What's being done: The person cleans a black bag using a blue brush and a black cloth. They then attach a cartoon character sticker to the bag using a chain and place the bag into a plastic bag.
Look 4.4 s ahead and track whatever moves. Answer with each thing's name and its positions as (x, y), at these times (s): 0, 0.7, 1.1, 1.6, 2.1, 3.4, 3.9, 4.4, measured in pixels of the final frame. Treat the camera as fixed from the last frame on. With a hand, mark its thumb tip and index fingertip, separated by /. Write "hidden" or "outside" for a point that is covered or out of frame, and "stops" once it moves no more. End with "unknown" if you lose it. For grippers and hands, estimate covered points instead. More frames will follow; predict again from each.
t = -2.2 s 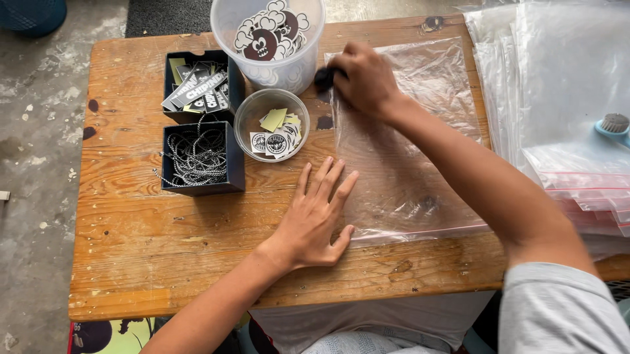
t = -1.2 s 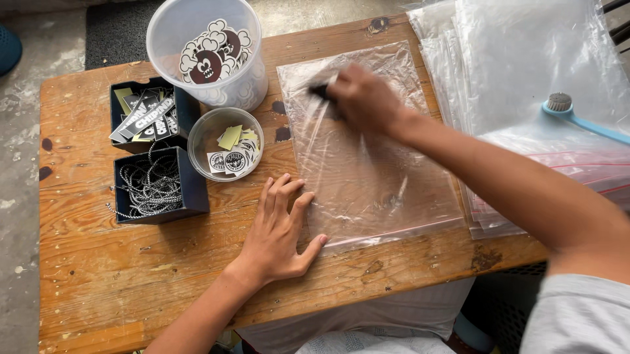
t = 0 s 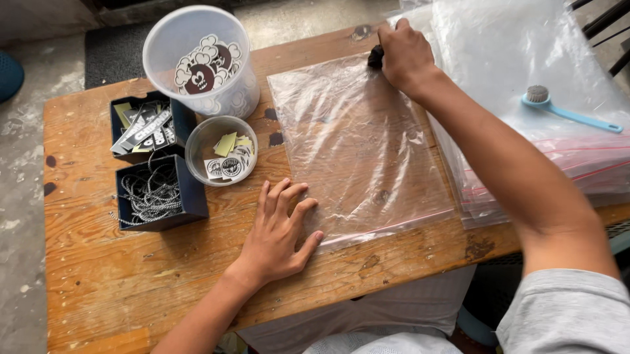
black cloth: (376, 57) (376, 126) (346, 196) (428, 130) (413, 178) (416, 170) (457, 175) (458, 185)
clear plastic zip bag: (358, 149) (354, 148) (354, 148) (353, 148) (350, 148) (350, 174) (355, 122) (356, 164)
left hand: (321, 235)/(315, 205) (320, 237)/(316, 204) (317, 234)/(315, 205) (318, 239)/(316, 204) (318, 239)/(316, 204) (321, 223)/(319, 221) (264, 110)/(285, 109) (308, 181)/(258, 130)
right hand: (395, 51)/(386, 43) (381, 138)/(375, 134) (347, 201)/(343, 194) (423, 151)/(418, 149) (413, 204)/(412, 204) (428, 160)/(416, 163) (468, 148)/(438, 164) (426, 149)/(426, 162)

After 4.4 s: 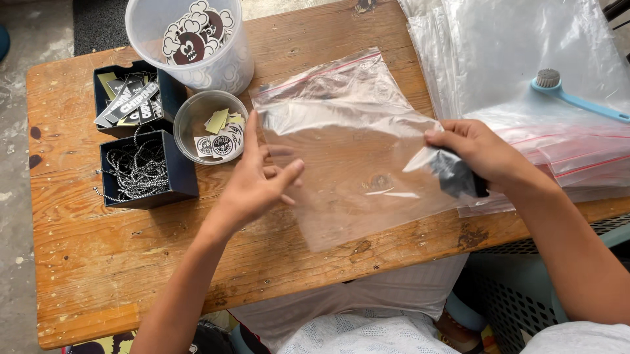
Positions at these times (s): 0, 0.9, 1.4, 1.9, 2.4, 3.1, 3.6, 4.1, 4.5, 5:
black cloth: (457, 174) (346, 167) (305, 205) (320, 206) (275, 46) (305, 119) (334, 82) (349, 100) (375, 72) (387, 130)
clear plastic zip bag: (352, 148) (343, 133) (349, 130) (350, 132) (337, 134) (348, 135) stops
left hand: (301, 164)/(251, 108) (292, 167)/(301, 146) (276, 175)/(295, 138) (315, 228)/(287, 157) (313, 226)/(285, 156) (316, 227)/(289, 160) (317, 227)/(296, 164) (316, 227)/(301, 171) stops
right hand: (427, 135)/(425, 149) (339, 187)/(333, 153) (307, 228)/(301, 225) (321, 198)/(311, 196) (277, 43)/(279, 41) (311, 123)/(302, 122) (333, 88)/(337, 75) (364, 116)/(357, 104) (391, 78)/(380, 64) (405, 139)/(401, 132)

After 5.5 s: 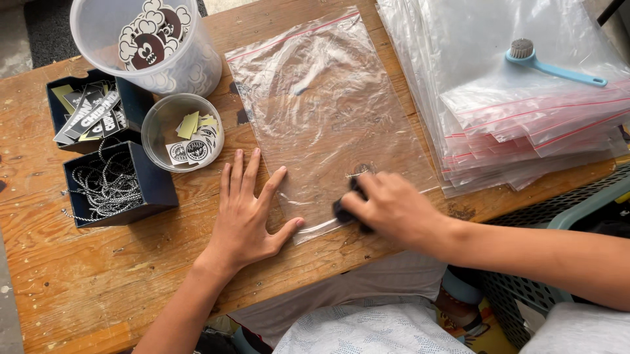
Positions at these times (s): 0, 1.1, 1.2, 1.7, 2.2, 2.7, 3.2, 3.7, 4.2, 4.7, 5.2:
black cloth: (350, 205) (425, 136) (424, 149) (424, 179) (502, 72) (481, 11) stops
clear plastic zip bag: (328, 124) (326, 86) (335, 99) (336, 113) (327, 110) (323, 108) (307, 96) (311, 95) (301, 90) stops
left hand: (302, 223)/(285, 171) (209, 87)/(224, 93) (185, 58)/(203, 68) (318, 182)/(317, 159) (338, 208)/(334, 184) (334, 189)/(334, 186) (326, 197)/(316, 166) (282, 205)/(276, 174) (336, 227)/(322, 203) (596, 294)/(587, 279) (578, 252)/(593, 220)
right hand: (364, 205)/(354, 199) (556, 123)/(411, 130) (450, 161)/(415, 144) (388, 152)/(394, 160) (500, 31)/(509, 35) (397, 133)/(403, 99) (384, 148)/(378, 135) (404, 143)/(398, 127) (402, 201)/(395, 170) outside outside

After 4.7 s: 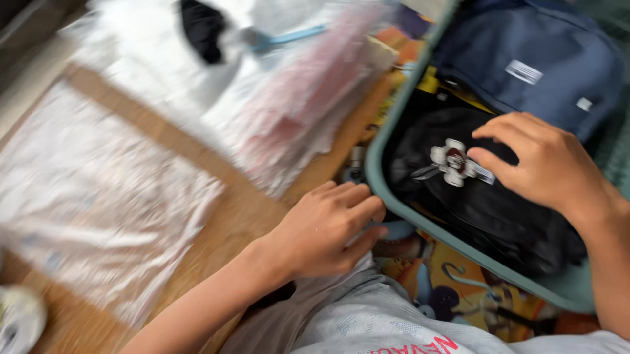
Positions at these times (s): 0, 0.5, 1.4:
black bag with cartoon tag: (477, 187) (493, 184) (365, 184)
left hand: (384, 231)/(373, 223) (418, 164)/(413, 130) (200, 140)/(198, 110)
right hand: (477, 152)/(479, 135) (543, 159)/(552, 157) (439, 130)/(412, 95)

